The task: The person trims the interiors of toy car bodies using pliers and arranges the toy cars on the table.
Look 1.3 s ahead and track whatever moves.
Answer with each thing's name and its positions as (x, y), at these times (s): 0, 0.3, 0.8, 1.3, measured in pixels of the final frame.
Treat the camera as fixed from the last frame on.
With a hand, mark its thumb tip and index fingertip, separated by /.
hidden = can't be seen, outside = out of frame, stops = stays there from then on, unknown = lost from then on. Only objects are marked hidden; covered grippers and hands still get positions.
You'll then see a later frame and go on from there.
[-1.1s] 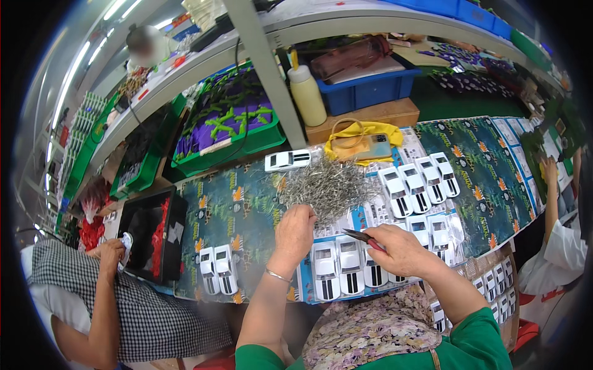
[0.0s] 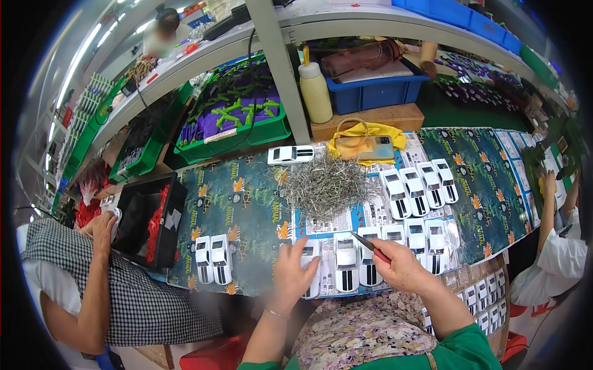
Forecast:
red-handled pliers: (372, 247) (356, 264) (337, 280) (335, 282)
white toy car body: (310, 266) (282, 258) (274, 265) (274, 264)
left hand: (315, 259)/(304, 237) (257, 256)/(273, 237) (251, 272)/(263, 243) (293, 273)/(265, 244)
right hand: (375, 258)/(374, 251) (360, 275)/(357, 267) (344, 292)/(337, 280) (343, 294)/(335, 281)

